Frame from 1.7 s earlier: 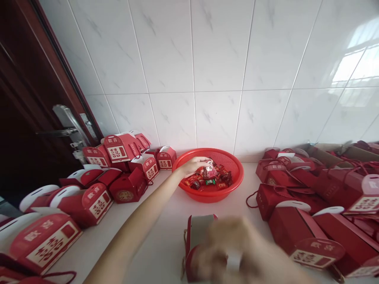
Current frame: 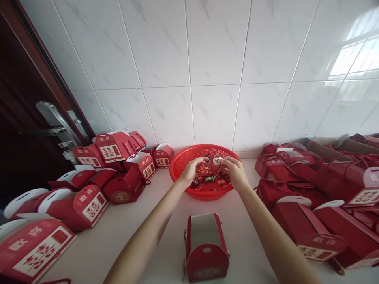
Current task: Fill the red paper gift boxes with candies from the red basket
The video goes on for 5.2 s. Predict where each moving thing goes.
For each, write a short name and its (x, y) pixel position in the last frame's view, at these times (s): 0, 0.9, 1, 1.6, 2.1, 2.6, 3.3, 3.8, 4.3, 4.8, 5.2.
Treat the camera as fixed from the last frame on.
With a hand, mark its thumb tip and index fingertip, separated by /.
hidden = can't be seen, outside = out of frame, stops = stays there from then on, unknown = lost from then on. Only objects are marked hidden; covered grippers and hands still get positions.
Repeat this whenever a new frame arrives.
bunch of red-wrapped candies: (217, 163) (215, 163) (214, 164) (222, 162) (224, 162) (226, 162) (227, 161) (225, 161) (226, 161) (226, 160) (229, 159)
small yellow and red candy: hidden hidden hidden hidden hidden hidden hidden hidden (207, 168) (210, 163) (217, 151)
left hand: (205, 159)/(210, 161) (212, 168)/(209, 161) (212, 168)/(209, 161) (198, 153)/(197, 152) (203, 168)/(202, 168) (196, 160)/(193, 158) (216, 172)/(216, 169) (209, 171)/(208, 168) (208, 169)/(209, 166) (207, 168)/(212, 161) (214, 155)/(217, 149)
right hand: (218, 158)/(221, 163) (214, 160)/(217, 163) (213, 162)/(216, 163) (220, 157)/(222, 160) (226, 154)/(229, 158) stops

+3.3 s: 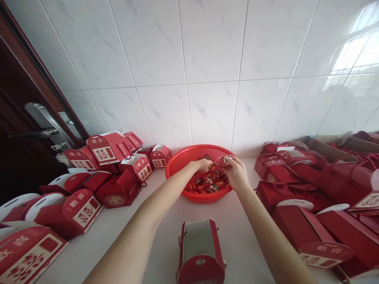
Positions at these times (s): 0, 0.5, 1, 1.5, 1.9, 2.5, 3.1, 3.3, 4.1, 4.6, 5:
small yellow and red candy: hidden hidden (205, 168) (208, 164) (215, 152) (213, 159) stops
left hand: (214, 173)/(214, 170) (207, 172)/(206, 169) (206, 170)/(207, 166) (205, 170)/(210, 162) (211, 156)/(214, 150) (209, 163)/(212, 154) (211, 163)/(209, 159) (211, 163)/(209, 159) (211, 162)/(210, 158) (209, 162)/(211, 156) (209, 161)/(210, 152)
right hand: (224, 156)/(227, 159) (223, 157)/(226, 159) (223, 157)/(227, 160) (223, 156)/(227, 160) (222, 157)/(225, 159) (215, 159)/(217, 159) stops

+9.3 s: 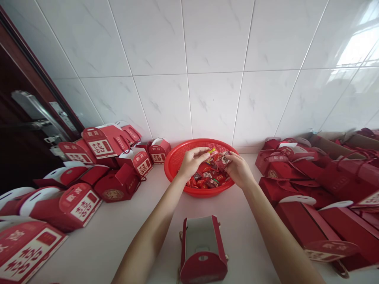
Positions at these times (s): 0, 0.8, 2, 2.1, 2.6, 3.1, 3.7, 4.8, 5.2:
yellow and white candy with dark ends: hidden (209, 159) (216, 153) (217, 154) (215, 155) (213, 155) (215, 156) (196, 174) (196, 174)
left hand: (212, 154)/(210, 149) (210, 157)/(208, 156) (212, 156)/(214, 149) (211, 157)/(214, 151) (207, 157)/(213, 151) (218, 159)/(215, 152) (214, 156)/(215, 153) (207, 160)/(206, 157) (210, 158)/(208, 155)
right hand: (224, 155)/(224, 154) (229, 151)/(230, 152) (223, 153)/(224, 154) (222, 154)/(224, 155) (221, 152)/(222, 156) (218, 156)/(221, 158) (218, 156)/(222, 159) (222, 151)/(224, 156) (230, 149)/(232, 153)

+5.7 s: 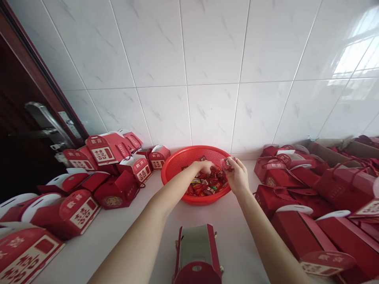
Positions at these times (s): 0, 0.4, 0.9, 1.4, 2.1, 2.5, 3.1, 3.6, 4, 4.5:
bunch of red-wrapped candies: (227, 164) (227, 165) (222, 167) (222, 166) (225, 162) (224, 162) (225, 164) (222, 165) (222, 165) (213, 170)
red candy with round white label: hidden (214, 170) (207, 166) (210, 166) hidden hidden hidden hidden hidden hidden
red and white wrapped candy: hidden hidden hidden hidden hidden hidden hidden hidden (196, 184) (197, 172)
left hand: (216, 174)/(216, 171) (216, 175)/(215, 173) (198, 165)/(205, 161) (203, 170)/(207, 164) (195, 175)/(200, 174) (207, 180)/(210, 180) (204, 179)/(207, 177) (188, 177)/(195, 172) (193, 190)/(198, 183) (200, 178)/(200, 165)
right hand: (227, 156)/(230, 161) (227, 156)/(230, 161) (221, 157)/(221, 159) (215, 162)/(219, 164) (227, 155)/(230, 158) (225, 156)/(230, 159) (225, 157)/(229, 159) (222, 158)/(226, 161) (221, 158)/(226, 162) (210, 166)/(210, 165)

